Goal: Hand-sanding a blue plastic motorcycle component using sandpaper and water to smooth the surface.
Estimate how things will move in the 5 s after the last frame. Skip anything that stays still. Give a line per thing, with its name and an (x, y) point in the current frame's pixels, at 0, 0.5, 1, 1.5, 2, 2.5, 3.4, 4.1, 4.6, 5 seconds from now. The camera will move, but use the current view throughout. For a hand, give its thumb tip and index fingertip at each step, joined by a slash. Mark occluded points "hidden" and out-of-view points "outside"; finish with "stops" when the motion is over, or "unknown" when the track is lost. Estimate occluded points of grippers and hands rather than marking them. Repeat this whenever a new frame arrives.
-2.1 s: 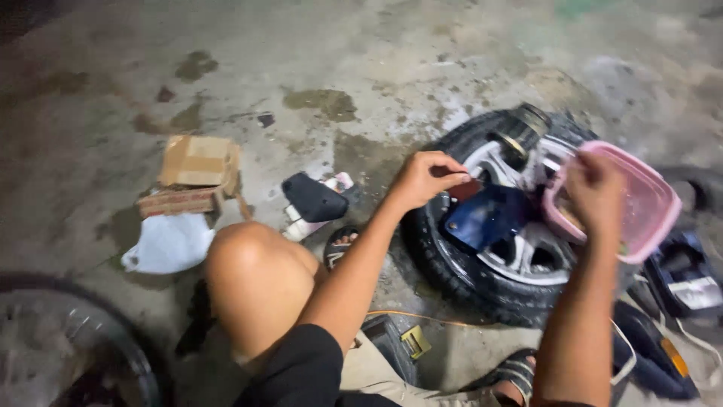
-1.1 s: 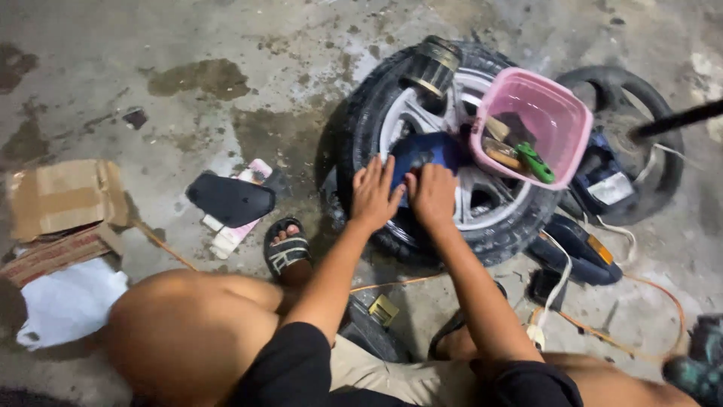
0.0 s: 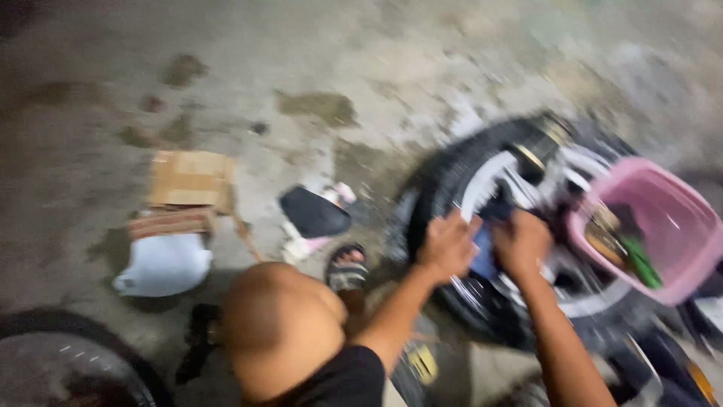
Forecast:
blue plastic motorcycle cover: (488, 240) (491, 237) (493, 235) (495, 234) (504, 263) (484, 264) (425, 256) (425, 245) (444, 247) (447, 247)
reddish-brown sandpaper piece: hidden hidden hidden hidden hidden (498, 239) hidden (443, 246) (458, 243) (459, 241)
left hand: (478, 248)/(482, 221) (476, 246)/(479, 214) (478, 244)/(478, 215) (480, 243)/(472, 216) (493, 269)/(473, 238) (483, 229)/(466, 216) (411, 228)/(397, 222) (411, 217)/(417, 222) (427, 225)/(430, 227) (427, 224)/(432, 226)
right hand: (496, 225)/(509, 226) (497, 217)/(507, 216) (496, 216)/(505, 214) (516, 206)/(525, 209) (533, 248)/(542, 249) (513, 233)/(513, 235) (446, 230)/(453, 234) (447, 239)/(457, 248) (451, 230)/(453, 247) (466, 228)/(465, 244)

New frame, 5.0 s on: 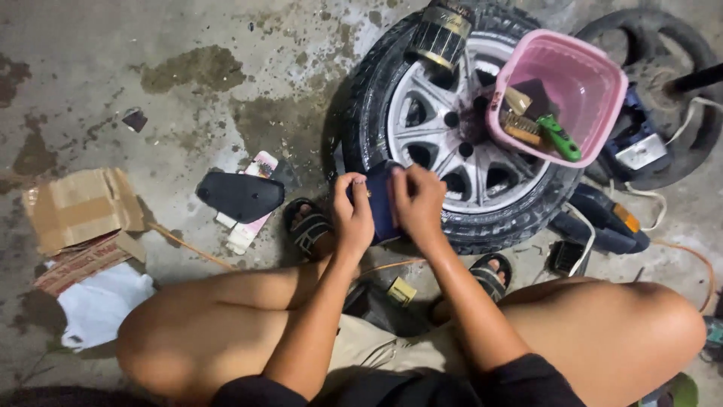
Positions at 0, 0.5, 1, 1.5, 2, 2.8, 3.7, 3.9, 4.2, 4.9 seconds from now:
blue plastic motorcycle cover: (380, 201) (378, 202) (380, 196) (383, 192) (379, 195) (377, 181) (388, 197) (380, 203) (385, 195) (379, 179)
reddish-brown sandpaper piece: (394, 184) (390, 200) (390, 201) (383, 207) (403, 200) (435, 189) (417, 203) (418, 202) (420, 201) (448, 182)
left hand: (357, 179)/(363, 179) (355, 183)/(359, 174) (360, 189)/(363, 178) (361, 188)/(361, 177) (355, 183)/(355, 173) (315, 167)/(310, 158) (376, 190)/(359, 184) (368, 189)/(352, 187) (364, 182)/(348, 180) (349, 168)/(333, 177)
right hand: (396, 169)/(401, 185) (392, 181)/(394, 192) (392, 189)/(399, 200) (384, 196)/(393, 209) (377, 197)/(387, 208) (459, 157)/(452, 176) (429, 173)/(430, 183) (409, 179)/(412, 192) (438, 170)/(432, 184) (468, 158)/(456, 177)

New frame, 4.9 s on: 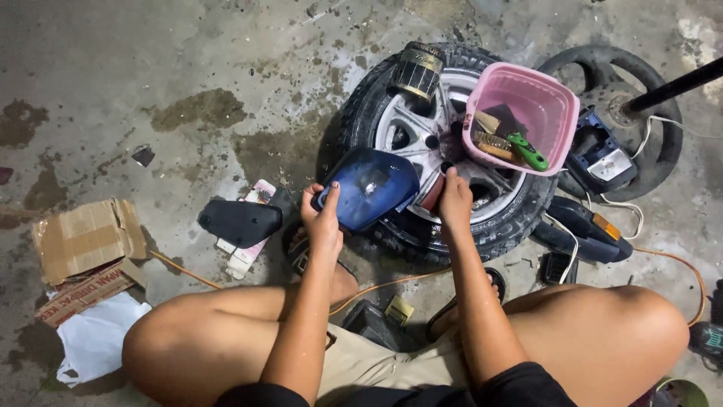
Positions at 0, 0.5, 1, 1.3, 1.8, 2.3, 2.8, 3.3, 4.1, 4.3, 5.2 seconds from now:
blue plastic motorcycle cover: (368, 188) (367, 198) (370, 196) (370, 195) (372, 193) (378, 197) (385, 182) stops
reddish-brown sandpaper piece: (434, 193) (436, 189) (431, 195) (445, 181) (471, 156) (499, 130) (497, 115) (497, 107) hidden hidden hidden
left hand: (341, 179)/(327, 188) (345, 197)/(323, 192) (368, 210)/(325, 189) (370, 208)/(332, 180) (373, 207)/(337, 181) (372, 208)/(343, 202) (379, 190)/(366, 195) (385, 189)/(372, 192) (392, 214)/(355, 179) (396, 225)/(356, 181) (391, 226)/(358, 179)
right hand: (450, 170)/(441, 188) (433, 189)/(453, 185) (427, 195)/(433, 185) (398, 215)/(401, 187) (387, 219)/(388, 190) (508, 123)/(510, 116) (496, 115)/(501, 116) (508, 85)/(506, 93) (396, 191)/(399, 165) (396, 194)/(400, 168) (401, 201)/(402, 175)

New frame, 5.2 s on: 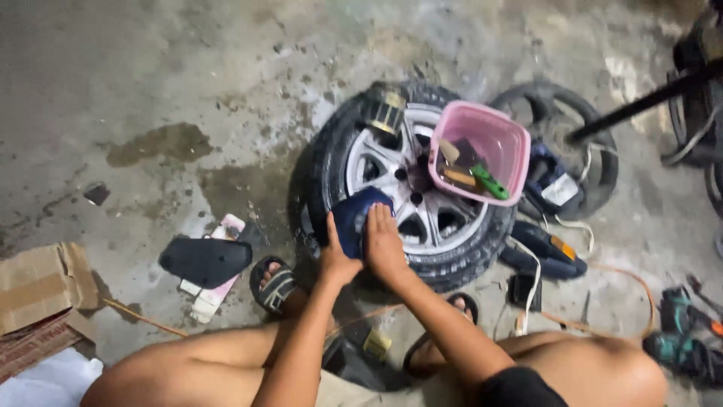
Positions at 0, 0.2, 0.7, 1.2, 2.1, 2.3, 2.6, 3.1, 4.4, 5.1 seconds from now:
reddish-brown sandpaper piece: hidden (398, 178) (402, 190) (415, 192) (392, 226) (372, 220) (379, 218) (382, 211) hidden hidden
left hand: (364, 261)/(329, 215) (375, 256)/(326, 214) (378, 253)/(327, 213) (377, 253)/(326, 212) (377, 254)/(327, 213) (370, 256)/(328, 215) (368, 260)/(328, 215) (366, 256)/(326, 214) (364, 261)/(327, 217) (377, 257)/(326, 215)
right hand: (373, 234)/(372, 208) (397, 175)/(396, 167) (411, 187)/(405, 181) (425, 188)/(417, 200) (392, 216)/(392, 193) (370, 254)/(365, 226) (371, 245)/(368, 220) (371, 232)/(370, 211) (368, 234)/(367, 209) (422, 214)/(412, 183)

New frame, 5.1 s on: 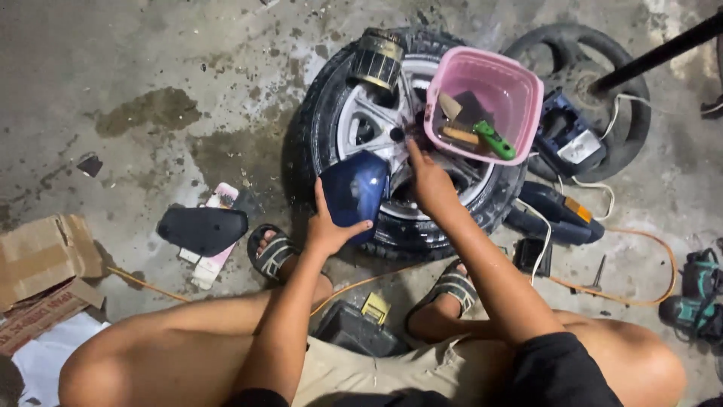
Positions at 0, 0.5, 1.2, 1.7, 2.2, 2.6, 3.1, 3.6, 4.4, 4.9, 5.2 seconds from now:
reddish-brown sandpaper piece: hidden hidden hidden hidden (385, 178) (387, 171) (377, 166) (377, 179) (377, 174) (409, 166) (403, 165)
right hand: (420, 174)/(409, 140) (396, 204)/(381, 174) (392, 206)/(383, 173) (382, 202)/(383, 176) (380, 192)/(383, 168) (383, 185)/(384, 165) (378, 186)/(378, 155) (371, 206)/(376, 178) (376, 193)/(378, 172) (423, 161)/(418, 153) (416, 162)/(414, 157)

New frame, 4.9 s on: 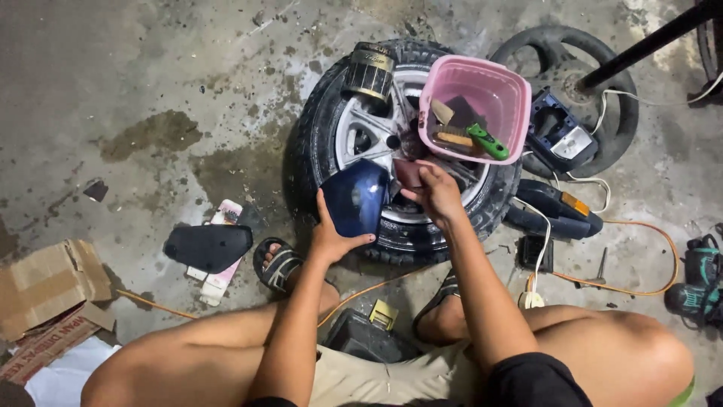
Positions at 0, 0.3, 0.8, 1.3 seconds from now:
right hand: (422, 167)/(415, 160) (414, 168)/(412, 164) (411, 169)/(416, 174) (396, 178)/(402, 164)

